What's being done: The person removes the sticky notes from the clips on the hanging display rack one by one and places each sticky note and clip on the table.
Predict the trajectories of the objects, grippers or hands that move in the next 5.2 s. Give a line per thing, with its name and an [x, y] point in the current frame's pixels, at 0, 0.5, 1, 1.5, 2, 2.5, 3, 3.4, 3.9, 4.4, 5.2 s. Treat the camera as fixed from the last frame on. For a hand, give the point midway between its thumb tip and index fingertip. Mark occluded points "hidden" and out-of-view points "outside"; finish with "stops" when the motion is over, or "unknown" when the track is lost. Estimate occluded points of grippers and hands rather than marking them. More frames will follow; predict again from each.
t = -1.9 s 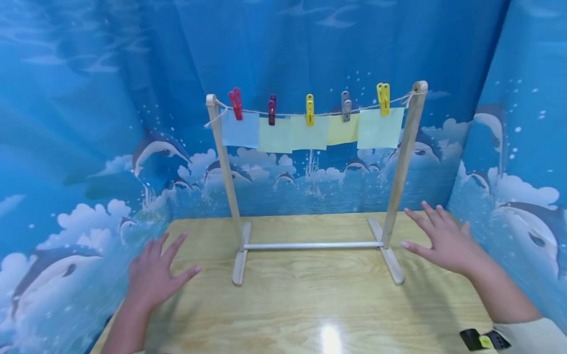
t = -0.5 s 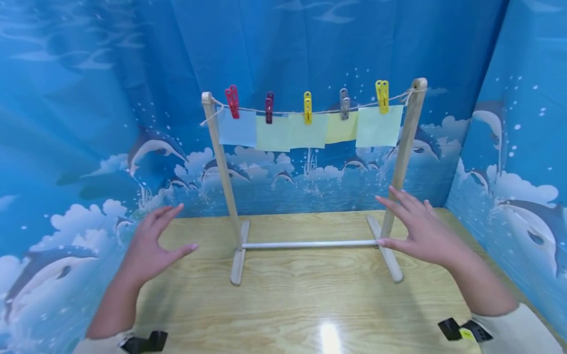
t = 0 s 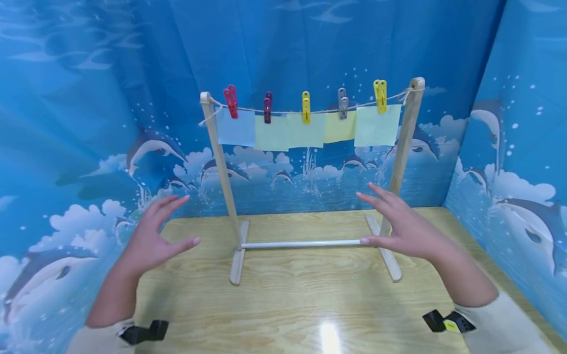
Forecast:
left hand: [193, 218] [198, 209] [202, 200] [205, 192] [205, 181] [205, 167] [206, 148] [210, 132] [215, 114] [220, 101] [227, 88]
right hand: [358, 218] [347, 211] [335, 212] [325, 210] [312, 207] [298, 204] [287, 197] [279, 191] [269, 182] [260, 177] [242, 164]

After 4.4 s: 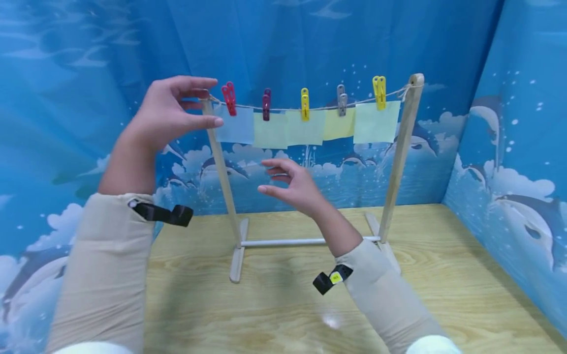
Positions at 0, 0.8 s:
left hand: [218, 98] [225, 85]
right hand: [259, 174] [240, 162]

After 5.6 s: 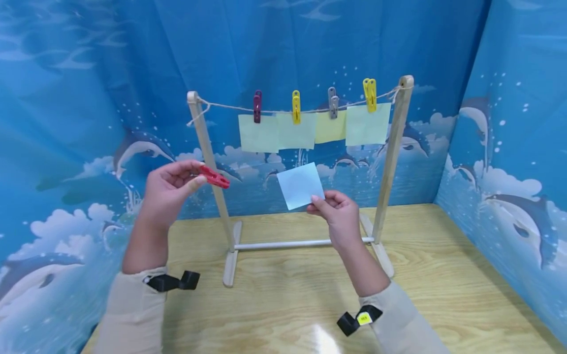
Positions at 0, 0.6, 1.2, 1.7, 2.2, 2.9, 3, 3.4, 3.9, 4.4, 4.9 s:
red clothespin: [215, 178] [221, 193] [226, 211] [227, 222] [221, 230] [211, 240] [209, 240] [207, 246] [201, 252] [198, 256] [199, 258]
blue sticky note: [300, 186] [308, 198] [321, 206] [338, 209] [354, 215] [373, 221] [377, 223] [391, 226] [407, 230] [411, 233] [409, 235]
left hand: [203, 171] [210, 187] [215, 210] [217, 221] [212, 229] [203, 239] [202, 241] [199, 246] [193, 255] [191, 260] [192, 260]
right hand: [313, 197] [324, 202] [337, 208] [355, 212] [372, 220] [392, 226] [396, 228] [410, 233] [424, 239] [428, 242] [423, 242]

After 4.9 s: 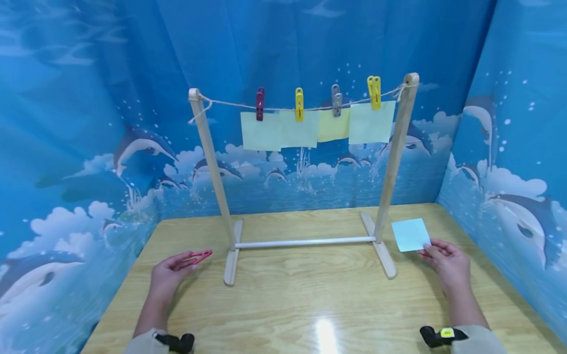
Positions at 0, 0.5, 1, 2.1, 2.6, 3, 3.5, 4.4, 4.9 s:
left hand: [192, 259] [196, 261] [198, 263] [199, 263] [199, 262] [199, 259] [202, 250] [210, 241] [216, 235]
right hand: [425, 242] [421, 242] [418, 245] [417, 249] [418, 248] [416, 242] [406, 233] [392, 230] [385, 229]

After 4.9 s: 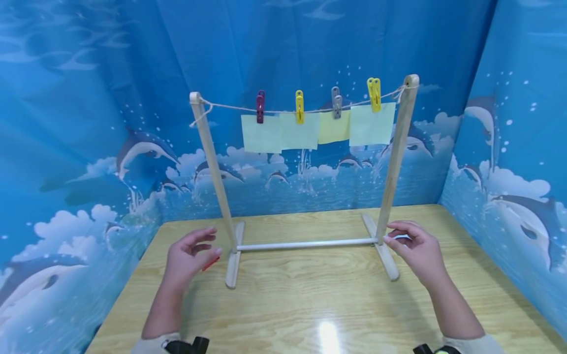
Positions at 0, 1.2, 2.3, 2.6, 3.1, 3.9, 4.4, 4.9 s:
left hand: [217, 237] [231, 219] [240, 191] [243, 181] [248, 159] [250, 126] [253, 105] [260, 98]
right hand: [386, 231] [355, 219] [326, 196] [322, 189] [315, 174] [295, 160] [290, 153] [281, 150]

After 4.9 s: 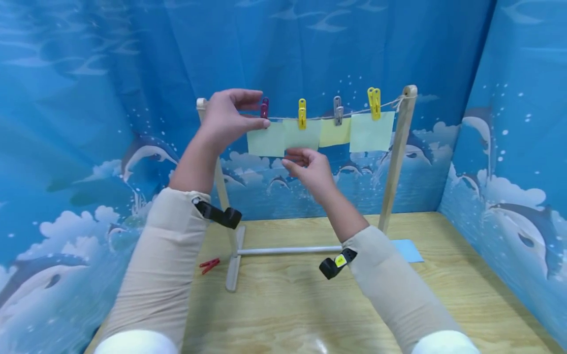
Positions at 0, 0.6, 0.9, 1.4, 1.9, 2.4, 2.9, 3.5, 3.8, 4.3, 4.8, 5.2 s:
dark purple clothespin: [264, 110] [265, 114] [263, 118] [263, 124] [261, 117] [257, 116] [251, 137] [244, 153] [242, 158] [240, 165] [238, 175] [238, 185]
pale green sticky note: [266, 140] [266, 143] [266, 144] [268, 147] [269, 152] [273, 157] [282, 167] [287, 176] [291, 178] [297, 182] [309, 186] [315, 191]
left hand: [264, 105] [268, 107] [267, 111] [264, 113] [259, 104] [252, 104] [244, 126] [235, 144] [234, 151] [234, 159] [232, 171] [231, 183]
right hand: [283, 155] [277, 153] [279, 154] [282, 157] [284, 162] [288, 168] [297, 176] [303, 186] [306, 188] [312, 191] [323, 195] [330, 200]

